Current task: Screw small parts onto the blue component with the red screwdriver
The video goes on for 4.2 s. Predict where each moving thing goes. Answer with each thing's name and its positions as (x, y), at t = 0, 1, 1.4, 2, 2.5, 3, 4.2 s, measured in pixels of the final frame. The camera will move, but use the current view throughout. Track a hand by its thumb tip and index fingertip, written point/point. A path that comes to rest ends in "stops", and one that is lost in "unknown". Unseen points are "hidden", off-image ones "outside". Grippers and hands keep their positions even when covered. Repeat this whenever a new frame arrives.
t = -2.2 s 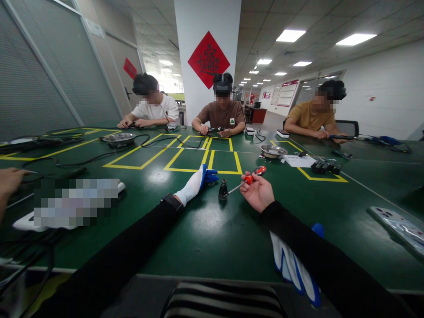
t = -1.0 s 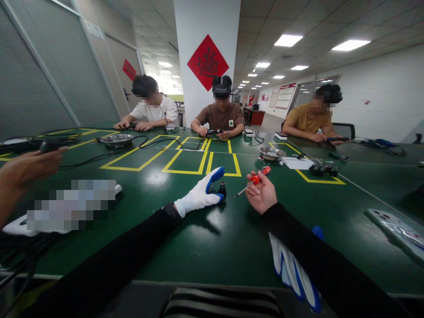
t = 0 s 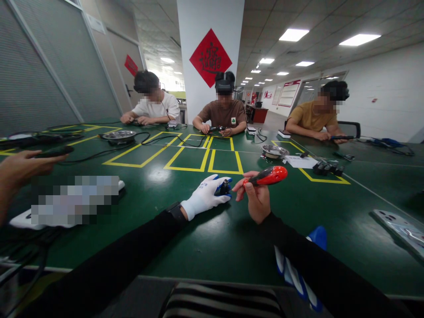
red and black screwdriver: (262, 178) (263, 178) (259, 172) (265, 172) (265, 172) (262, 172) (261, 169)
right hand: (247, 181)/(244, 178) (248, 180)/(245, 177) (248, 179)/(246, 173) (256, 171)/(253, 165) (249, 173)/(255, 171) (246, 177)/(253, 168) (247, 177)/(249, 169)

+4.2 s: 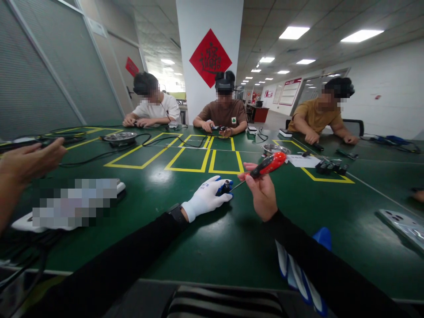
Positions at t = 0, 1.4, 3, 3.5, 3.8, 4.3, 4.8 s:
red and black screwdriver: (262, 169) (262, 174) (264, 174) (265, 173) (265, 173) (269, 188) (261, 172)
right hand: (248, 177)/(250, 170) (246, 181)/(245, 177) (249, 180)/(247, 177) (249, 180)/(248, 177) (249, 180)/(248, 176) (245, 182)/(252, 186) (249, 180)/(249, 167)

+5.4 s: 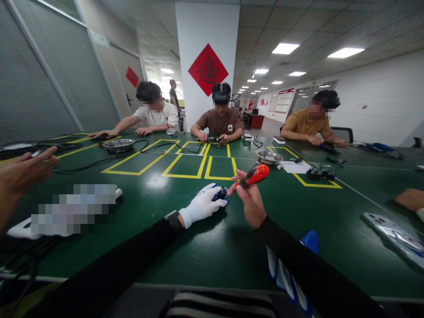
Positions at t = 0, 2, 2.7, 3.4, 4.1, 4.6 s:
right hand: (238, 186)/(237, 174) (237, 186)/(236, 182) (239, 183)/(236, 189) (238, 183)/(235, 185) (232, 191)/(228, 192) (237, 188)/(232, 186)

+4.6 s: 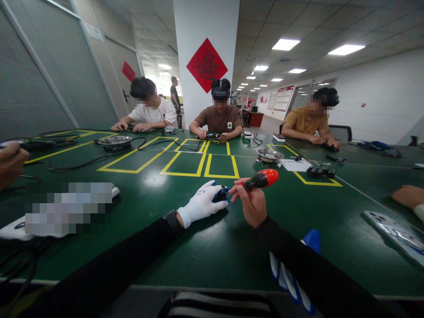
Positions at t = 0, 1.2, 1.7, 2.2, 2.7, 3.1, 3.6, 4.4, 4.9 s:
red and black screwdriver: (255, 182) (255, 186) (261, 183) (256, 181) (252, 180) (254, 180) (257, 189) (258, 185) (251, 191)
right hand: (239, 187)/(233, 185) (234, 192)/(238, 188) (244, 184)/(245, 183) (243, 185)/(245, 180) (239, 186)/(238, 181) (243, 187)/(240, 177) (235, 191)/(237, 192) (239, 186)/(241, 184) (229, 195)/(236, 191)

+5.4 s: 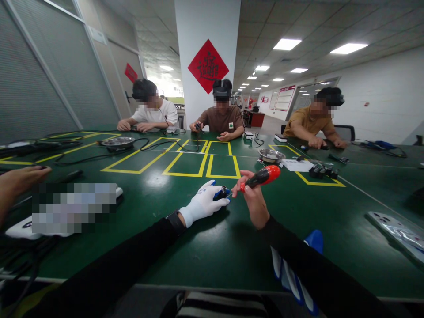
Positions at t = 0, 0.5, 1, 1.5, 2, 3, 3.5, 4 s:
red and black screwdriver: (257, 179) (262, 175) (260, 179) (258, 182) (257, 176) (273, 181) (265, 186) (261, 188)
small black component: (223, 193) (223, 194) (223, 194) (223, 194) (223, 194) (223, 195) (185, 165) (164, 162)
left hand: (229, 200)/(225, 200) (229, 201)/(226, 200) (230, 202)/(227, 200) (230, 201)/(226, 200) (230, 202)/(226, 199) (230, 207)/(227, 194) (193, 166)/(189, 165) (169, 165)/(163, 163)
right hand: (244, 183)/(241, 176) (250, 179)/(251, 171) (244, 182)/(245, 182) (241, 187)/(242, 183) (245, 184)/(245, 170) (279, 176)/(268, 179) (269, 181)/(261, 184) (266, 183)/(259, 185)

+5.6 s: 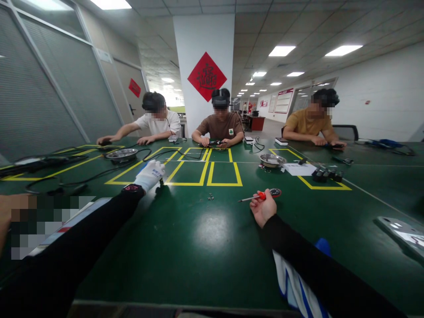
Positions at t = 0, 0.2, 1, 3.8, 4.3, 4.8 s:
red and black screwdriver: (263, 196) (264, 197) (270, 194) (234, 208) stops
small black component: hidden hidden (236, 209) (224, 205) (225, 205) (227, 207)

